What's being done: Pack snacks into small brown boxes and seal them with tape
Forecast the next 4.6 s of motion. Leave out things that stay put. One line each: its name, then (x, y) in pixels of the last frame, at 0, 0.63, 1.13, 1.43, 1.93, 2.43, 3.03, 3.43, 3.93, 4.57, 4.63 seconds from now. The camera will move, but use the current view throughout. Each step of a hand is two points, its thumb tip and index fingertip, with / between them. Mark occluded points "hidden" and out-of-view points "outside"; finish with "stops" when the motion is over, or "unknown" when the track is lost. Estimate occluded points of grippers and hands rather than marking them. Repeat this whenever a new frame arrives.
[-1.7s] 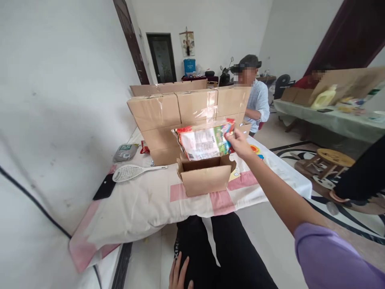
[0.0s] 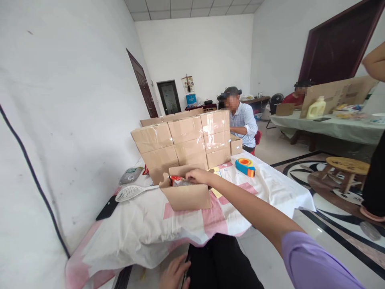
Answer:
blue and orange tape dispenser with yellow roll: (245, 166) (245, 166) (245, 166) (245, 166) (243, 164) (246, 166) (248, 185) (231, 201) (222, 191) (231, 195) (232, 195)
left hand: (188, 275)/(190, 262) (174, 188)/(171, 180) (176, 185)/(166, 175) (186, 182)/(190, 175) (199, 192)/(195, 179) (197, 191)/(193, 179) (197, 191)/(193, 179) (222, 199)/(215, 187) (220, 194)/(210, 180) (221, 206)/(224, 207) (224, 206)/(227, 210)
right hand: (190, 180)/(186, 181) (209, 171)/(205, 164) (203, 179)/(205, 166) (204, 178)/(203, 173) (246, 167)/(246, 163) (237, 167)/(239, 166) (261, 179)/(254, 176) (247, 187)/(237, 195) (239, 189)/(235, 191) (240, 188)/(232, 187) (241, 188)/(233, 187)

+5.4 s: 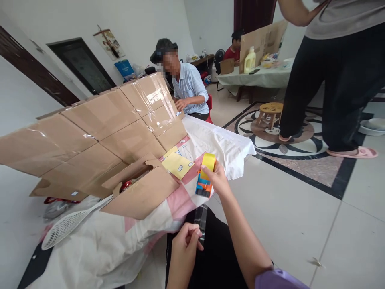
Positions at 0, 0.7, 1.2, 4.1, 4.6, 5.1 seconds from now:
blue and orange tape dispenser with yellow roll: (206, 174) (198, 188) (173, 199) (195, 151) stops
strip of clear tape: (202, 220) (195, 224) (175, 237) hidden (160, 250) (170, 243)
left hand: (199, 228)/(200, 233) (192, 222)/(193, 225) (174, 233)/(177, 241) unknown
right hand: (201, 166)/(203, 163) (205, 169)/(202, 177) (196, 174)/(190, 185) (180, 202)/(178, 194) (170, 241)/(166, 245) (184, 225)/(181, 232)

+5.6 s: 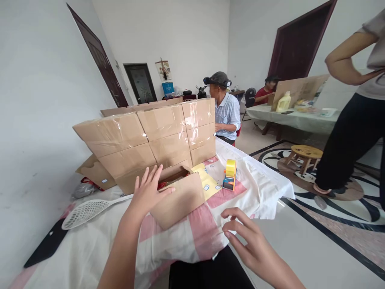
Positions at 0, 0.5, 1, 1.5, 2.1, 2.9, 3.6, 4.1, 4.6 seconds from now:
small brown cardboard box: (176, 197) (177, 198) (183, 200) (185, 206) stops
strip of clear tape: (215, 238) (212, 234) (216, 234) (211, 184) (205, 175) (224, 166) (216, 172) (224, 178) (213, 184)
left hand: (172, 186)/(161, 167) (174, 183)/(168, 180) (184, 188)/(175, 169) (181, 200)/(184, 175) (182, 198)/(186, 184) (181, 194)/(186, 190) (180, 195)/(185, 191) (180, 195)/(185, 190) (189, 185)/(190, 184)
right hand: (229, 232)/(224, 235) (224, 229)/(220, 233) (230, 231)/(223, 234) (217, 182)/(220, 165) (210, 180)/(209, 168) (225, 176)/(228, 158) (219, 181)/(223, 180) (232, 187)/(236, 184) (225, 191)/(225, 183)

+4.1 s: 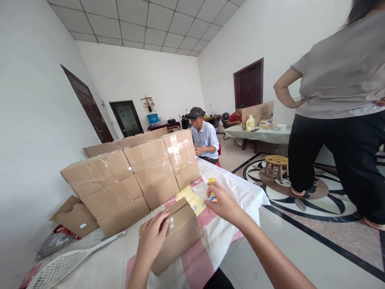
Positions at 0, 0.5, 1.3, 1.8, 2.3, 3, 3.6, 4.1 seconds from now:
strip of clear tape: (199, 195) (191, 202) (177, 215) (173, 219) (163, 216) (171, 218) stops
left hand: (166, 220)/(170, 214) (173, 209)/(175, 207) (176, 227)/(174, 208) (170, 229)/(165, 219) (169, 227)/(159, 222) (170, 223)/(160, 222) (171, 228)/(163, 224) (172, 229)/(164, 223)
right hand: (206, 201)/(209, 198) (199, 205)/(198, 198) (180, 216)/(181, 215) (179, 211)/(178, 214) (167, 205)/(164, 209) stops

